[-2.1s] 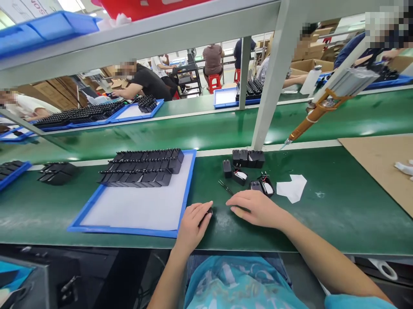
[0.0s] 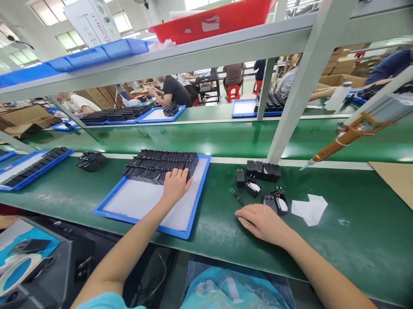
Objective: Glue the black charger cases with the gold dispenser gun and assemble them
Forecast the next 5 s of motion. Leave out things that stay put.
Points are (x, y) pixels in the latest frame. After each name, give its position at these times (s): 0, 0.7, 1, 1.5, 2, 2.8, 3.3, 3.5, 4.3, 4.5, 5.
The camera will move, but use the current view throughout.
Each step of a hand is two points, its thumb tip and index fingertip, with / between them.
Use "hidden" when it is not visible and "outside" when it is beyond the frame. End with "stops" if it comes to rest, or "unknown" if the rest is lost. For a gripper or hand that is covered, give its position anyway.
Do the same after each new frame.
gold dispenser gun: (345, 140) (345, 140) (345, 140) (345, 140) (352, 141) (307, 190) (311, 193) (305, 194) (305, 189) (299, 188) (313, 187)
black charger case: (252, 188) (256, 187) (234, 221) (229, 222) (222, 222) (227, 224) (228, 226) (227, 225) (234, 223) (232, 220) (225, 218)
left hand: (191, 179)/(187, 171) (230, 221)/(226, 197) (240, 229)/(228, 198) (233, 232)/(230, 202) (225, 229)/(221, 205) (231, 228)/(227, 215) (232, 230)/(228, 215) (231, 230)/(227, 214) (241, 228)/(233, 213) (237, 226)/(231, 213) (228, 215)/(229, 203)
right hand: (241, 217)/(236, 216) (251, 190)/(253, 170) (235, 221)/(235, 200) (345, 146)/(376, 125) (324, 154)/(331, 139) (292, 200)/(274, 182) (296, 201)/(277, 190) (299, 203)/(276, 182) (286, 207)/(266, 190) (300, 210)/(271, 184) (320, 205)/(293, 185)

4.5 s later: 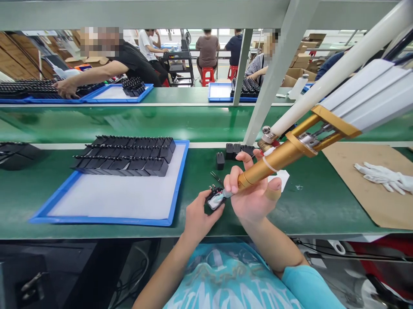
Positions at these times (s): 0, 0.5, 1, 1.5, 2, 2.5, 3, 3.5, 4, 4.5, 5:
gold dispenser gun: (288, 150) (301, 147) (310, 146) (315, 144) (314, 144) (313, 145) (309, 146) (301, 152) (283, 164) (310, 143) (322, 138)
black charger case: (215, 199) (207, 199) (209, 200) (210, 202) (211, 202) (207, 200) (205, 205) (184, 202) (74, 174) (76, 178) (76, 178)
black charger case: (363, 127) (363, 127) (363, 127) (363, 127) (363, 127) (363, 127) (363, 127) (363, 127) (363, 127) (363, 127) (226, 118)
left hand: (219, 204)/(213, 193) (210, 196)/(210, 185) (209, 199)/(215, 184) (215, 200)/(216, 194) (216, 202)/(216, 193) (203, 189)/(206, 185) (197, 193)/(206, 188) (181, 199)/(179, 187) (83, 177)/(62, 168) (183, 138)/(175, 122) (216, 137)/(210, 128)
right hand: (280, 177)/(254, 158) (293, 172)/(271, 158) (295, 172)/(275, 159) (293, 173)/(276, 159) (293, 172)/(278, 157) (290, 169)/(278, 156) (290, 168)/(278, 155) (290, 169)/(278, 156) (287, 170)/(275, 157) (288, 173)/(277, 159) (286, 168)/(275, 156)

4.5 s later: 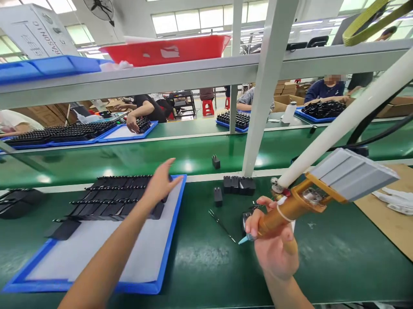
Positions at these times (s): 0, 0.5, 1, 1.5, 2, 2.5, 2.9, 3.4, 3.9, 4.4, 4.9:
gold dispenser gun: (294, 206) (288, 200) (294, 202) (292, 200) (293, 201) (291, 200) (289, 202) (284, 206) (287, 207) (280, 208) (280, 208)
black charger case: (216, 162) (209, 161) (198, 270) (200, 264) (208, 264) (209, 265) (211, 263) (213, 258) (213, 262) (218, 256) (220, 256)
left hand: (179, 176)/(171, 160) (213, 170)/(208, 160) (206, 283)/(206, 242) (209, 257)/(211, 241) (201, 256)/(196, 232) (212, 266)/(210, 244) (215, 270)/(211, 245) (221, 260)/(215, 244) (222, 263)/(215, 245) (225, 257)/(221, 234) (230, 257)/(225, 235)
right hand: (287, 227)/(271, 207) (283, 219)/(270, 202) (281, 223)/(270, 205) (277, 221)/(269, 205) (278, 222)/(269, 205) (276, 222)/(268, 206) (273, 221)/(265, 202) (271, 231)/(249, 206) (273, 234)/(250, 211) (266, 235)/(245, 209) (274, 240)/(246, 207)

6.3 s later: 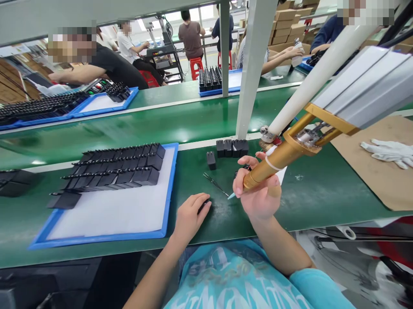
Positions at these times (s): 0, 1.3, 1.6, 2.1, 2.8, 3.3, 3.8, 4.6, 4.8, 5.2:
gold dispenser gun: (287, 151) (287, 149) (287, 147) (275, 162) (280, 154) (287, 148) (287, 151) (285, 148) stops
black charger case: (203, 205) (199, 218) (198, 220) (158, 214) (68, 195) (71, 201) stops
black charger case: (211, 160) (211, 160) (211, 160) (211, 160) (211, 160) (211, 159) (199, 213) stops
left hand: (208, 203)/(210, 197) (190, 203)/(204, 191) (188, 207)/(202, 191) (160, 211)/(150, 192) (86, 190)/(59, 180) (218, 168)/(213, 149) (204, 223)/(206, 200) (204, 205)/(207, 206) (204, 207)/(210, 204) (209, 220)/(207, 196)

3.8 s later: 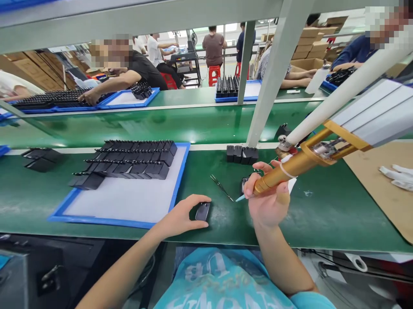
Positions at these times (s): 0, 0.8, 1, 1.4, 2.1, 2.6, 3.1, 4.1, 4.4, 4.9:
gold dispenser gun: (300, 162) (298, 159) (298, 160) (298, 159) (297, 162) (296, 160) (294, 164) (290, 166) (278, 164) (283, 161)
black charger case: (203, 212) (203, 214) (203, 214) (205, 214) (210, 214) (213, 217) (213, 217) (215, 209) (220, 207) (215, 204)
left hand: (206, 223)/(211, 201) (208, 205)/(211, 207) (208, 207)/(214, 205) (212, 221)/(213, 198) (211, 223)/(206, 199) (213, 223)/(210, 203) (217, 225)/(213, 208) (218, 215)/(216, 200) (224, 212)/(222, 197) (218, 210)/(219, 196)
right hand: (283, 181)/(273, 164) (284, 178)/(272, 163) (284, 178)/(273, 163) (283, 178)/(273, 163) (281, 180)/(270, 163) (280, 179)/(268, 162) (278, 185)/(256, 164) (274, 188)/(252, 164) (265, 185)/(243, 165) (280, 184)/(254, 161)

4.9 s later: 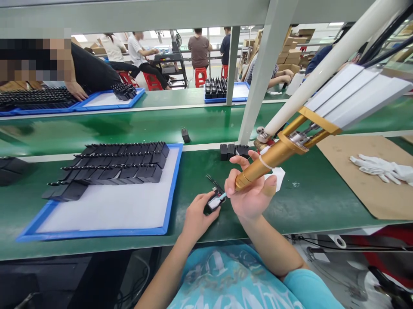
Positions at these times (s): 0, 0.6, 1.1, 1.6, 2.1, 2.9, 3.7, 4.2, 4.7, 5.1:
gold dispenser gun: (277, 153) (287, 152) (290, 152) (290, 152) (290, 152) (265, 171) (287, 164) (289, 158) (291, 154) (289, 152)
black charger case: (213, 203) (215, 202) (224, 201) (207, 203) (189, 212) (87, 192) hidden hidden (89, 188) (89, 188)
black charger case: (185, 136) (185, 136) (185, 136) (185, 136) (185, 136) (185, 136) (165, 131) (155, 129) (199, 204) (203, 205)
left hand: (216, 207)/(216, 194) (218, 200)/(221, 192) (223, 204)/(223, 196) (200, 188)/(207, 190) (186, 199)/(196, 196) (105, 189)/(93, 176) unknown
right hand: (276, 174)/(250, 155) (281, 171)/(260, 156) (281, 172)/(264, 157) (281, 171)/(268, 155) (283, 169)/(268, 154) (280, 169)/(269, 156) (289, 177)/(270, 159) (284, 176)/(268, 156) (277, 175)/(270, 157) (274, 174)/(269, 157)

